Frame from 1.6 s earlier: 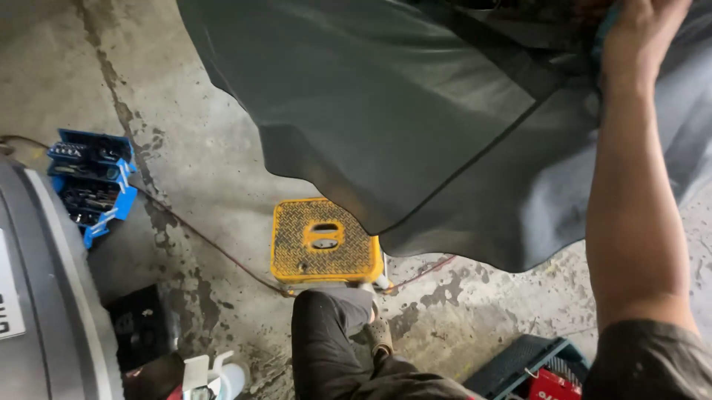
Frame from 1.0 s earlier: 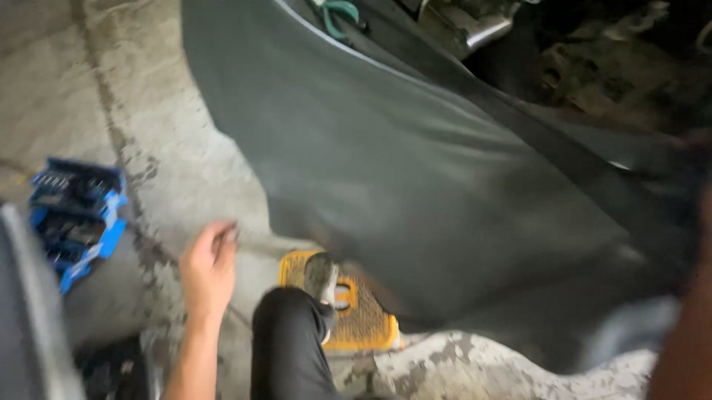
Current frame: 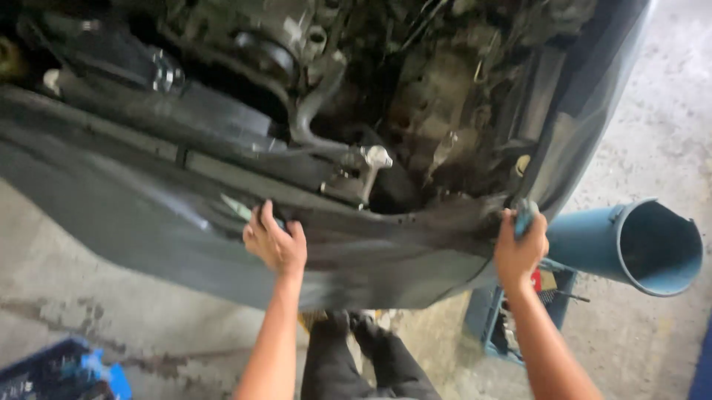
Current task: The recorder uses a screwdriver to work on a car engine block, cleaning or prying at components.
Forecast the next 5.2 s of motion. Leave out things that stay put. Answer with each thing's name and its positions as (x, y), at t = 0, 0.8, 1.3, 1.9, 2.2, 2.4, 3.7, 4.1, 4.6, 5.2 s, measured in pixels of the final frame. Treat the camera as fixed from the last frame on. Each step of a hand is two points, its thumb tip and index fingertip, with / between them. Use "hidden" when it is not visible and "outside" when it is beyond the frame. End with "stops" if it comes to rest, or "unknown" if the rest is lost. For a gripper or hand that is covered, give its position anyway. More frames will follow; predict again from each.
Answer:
teal-handled screwdriver: (523, 219) outside (543, 354) (603, 247) (527, 74) (497, 4) (383, 41) (382, 47) (377, 41) (373, 56)
teal-handled needle-nose pliers: (254, 217) (193, 192) (198, 180) (195, 193) (200, 191) (198, 194) (216, 203) stops
left hand: (287, 223)/(264, 204) (223, 197)/(202, 183) (227, 189)/(210, 177) (218, 195)/(206, 183) (222, 195)/(213, 185) (219, 193)/(209, 184) (261, 88)/(247, 81) (320, 18)/outside (287, 15)/outside (282, 18)/outside
right hand: (509, 219)/(521, 214) outside unknown

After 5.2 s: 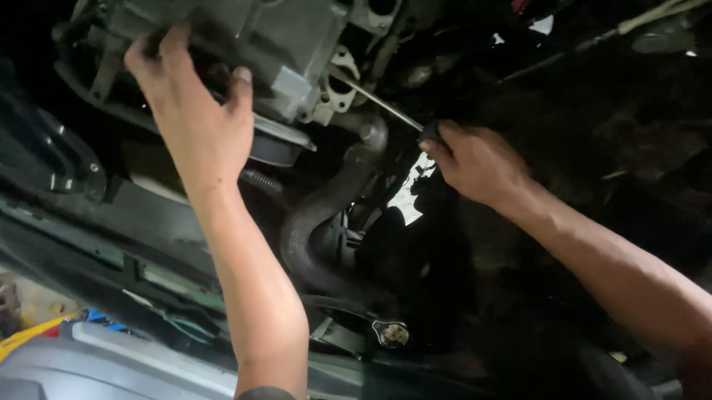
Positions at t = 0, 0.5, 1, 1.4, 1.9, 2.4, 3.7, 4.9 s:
teal-handled screwdriver: (416, 126) (418, 123) (417, 116) (420, 122) (425, 132) (424, 125) (477, 63) (482, 15)
left hand: (247, 74)/(189, 24) (222, 68)/(178, 28) (199, 61)/(171, 30) (126, 52)/(101, 29) (130, 27)/(85, 5) (92, 0)/outside (102, 8)/outside (104, 13)/(109, 4)
right hand: (426, 142)/(443, 148) (429, 140)/(442, 133) (430, 136)/(444, 128) (433, 135)/(448, 116) (437, 142)/(453, 132) (443, 138)/(456, 121) (494, 91)/(498, 97) (488, 45)/(493, 46)

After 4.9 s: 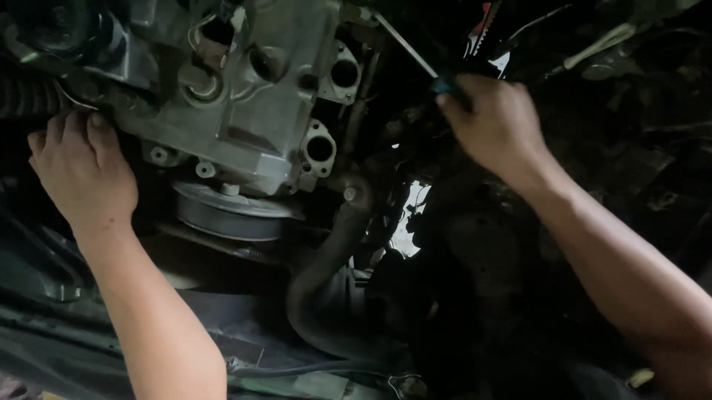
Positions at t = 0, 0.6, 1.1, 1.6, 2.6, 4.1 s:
teal-handled screwdriver: (432, 73) (439, 79) (448, 89) (439, 71) (441, 68) (508, 19)
right hand: (443, 99)/(449, 97) (451, 104)/(459, 99) (464, 111)/(468, 110) (453, 86)/(472, 104) (453, 98)/(460, 90) (531, 47)/(532, 59)

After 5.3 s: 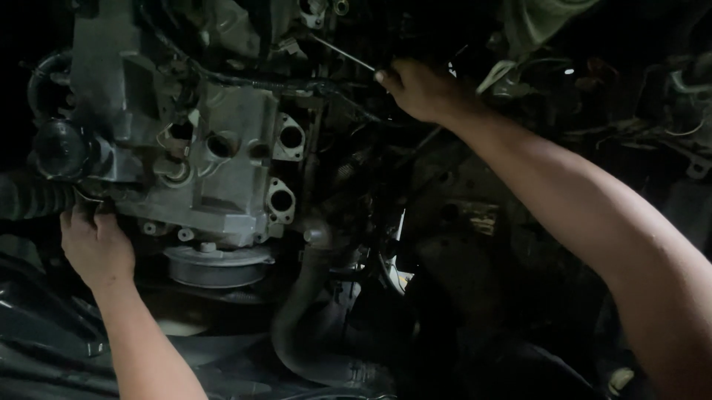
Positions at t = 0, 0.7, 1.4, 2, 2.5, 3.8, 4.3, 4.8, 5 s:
teal-handled screwdriver: (373, 69) (375, 64) (381, 56) (378, 58) (367, 65) (373, 66) (383, 68) (418, 122) (381, 208)
left hand: (102, 210)/(87, 189) (101, 211)/(98, 201) (100, 215)/(95, 200) (99, 213)/(95, 201) (101, 211)/(95, 201) (100, 209)/(99, 199) (102, 210)/(90, 198) (103, 338)/(92, 332) (164, 368)/(149, 361)
right hand: (380, 73)/(396, 94) (383, 71)/(392, 61) (386, 70)/(402, 56) (390, 75)/(398, 41) (379, 77)/(395, 94) (385, 74)/(386, 82) (393, 82)/(406, 78) (438, 153)/(456, 154) (399, 226)/(412, 211)

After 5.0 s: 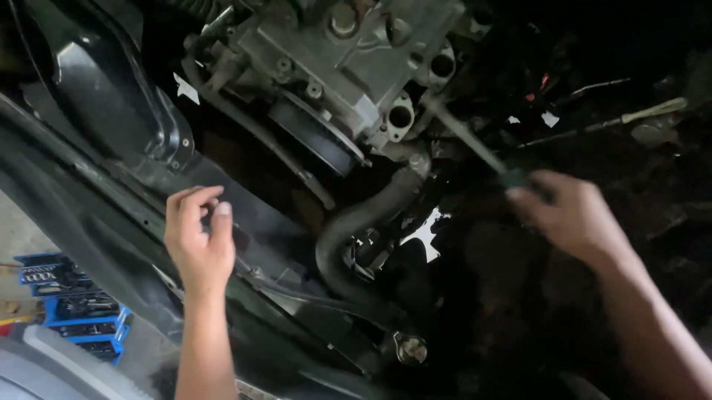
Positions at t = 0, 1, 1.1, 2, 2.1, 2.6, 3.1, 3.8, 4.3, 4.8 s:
teal-handled screwdriver: (501, 169) (461, 161) (461, 159) (458, 159) (458, 154) (457, 158) (466, 145) (467, 151) (454, 146) (450, 147)
left hand: (227, 203)/(220, 188) (249, 202)/(232, 191) (249, 201)/(231, 191) (240, 200)/(224, 192) (241, 198)/(227, 192) (239, 201)/(226, 197) (236, 199)/(229, 194) (235, 198)/(228, 195) (244, 203)/(232, 197) (323, 158)/(313, 126)
right hand: (517, 191)/(524, 187) (471, 172)/(482, 161) (472, 172)/(483, 160) (470, 167)/(483, 159) (469, 167)/(483, 159) (471, 167)/(484, 160) (480, 160)/(490, 142) (482, 164)/(498, 155) (468, 162)/(479, 146) (462, 156)/(475, 144)

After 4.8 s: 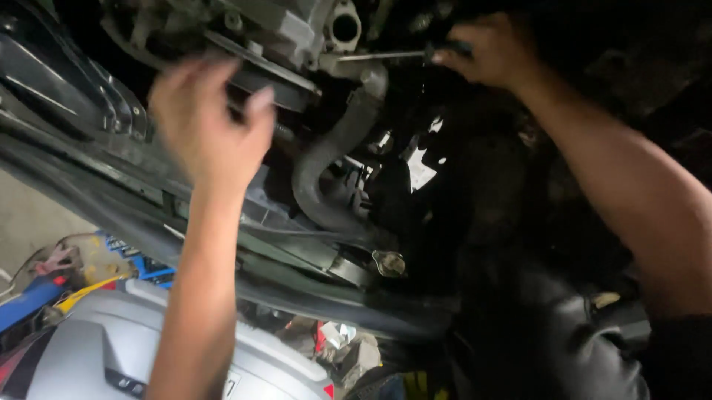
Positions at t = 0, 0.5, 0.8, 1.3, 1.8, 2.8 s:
teal-handled screwdriver: (421, 53) (411, 59) (408, 59) (406, 61) (406, 62) (422, 59)
left hand: (259, 104)/(231, 74) (320, 74)/outside (314, 73)/(348, 5) (317, 69)/(324, 37) (314, 78)/(339, 37) (225, 138)/(194, 114)
right hand: (434, 62)/(449, 43) (432, 63)/(445, 51) (427, 64)/(442, 56) (426, 63)/(444, 55) (425, 65)/(449, 59) (444, 64)/(459, 36)

